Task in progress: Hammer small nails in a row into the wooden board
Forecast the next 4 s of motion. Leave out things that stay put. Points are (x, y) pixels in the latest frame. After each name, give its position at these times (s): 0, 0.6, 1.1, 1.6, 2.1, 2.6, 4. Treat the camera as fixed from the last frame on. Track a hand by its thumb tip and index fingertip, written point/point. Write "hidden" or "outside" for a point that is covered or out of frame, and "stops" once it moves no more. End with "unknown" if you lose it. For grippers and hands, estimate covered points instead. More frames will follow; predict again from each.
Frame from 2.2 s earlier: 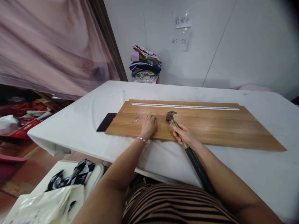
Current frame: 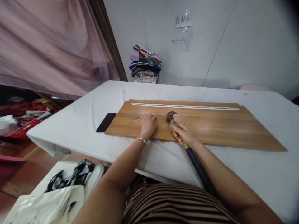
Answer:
claw hammer with black grip: (189, 150) (189, 150) (189, 150) (190, 147) (162, 127) (138, 148) (145, 143)
left hand: (155, 120)/(157, 121) (155, 119)/(156, 121) (155, 120)/(156, 121) (157, 118)/(159, 119) (169, 96)/(168, 107) (161, 121)/(161, 130) (165, 118)/(166, 126)
right hand: (171, 127)/(171, 127) (171, 128)/(171, 127) (172, 127)/(170, 125) (177, 122)/(175, 120) (162, 110)/(162, 99) (162, 147)/(157, 147) (162, 147)/(156, 148)

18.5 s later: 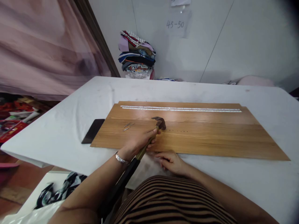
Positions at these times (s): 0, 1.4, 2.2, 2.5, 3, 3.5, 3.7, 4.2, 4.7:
right hand: (157, 161)/(151, 159) (199, 127)/(197, 124) (198, 127)/(197, 123) (199, 127)/(196, 123) (197, 128)/(193, 124) stops

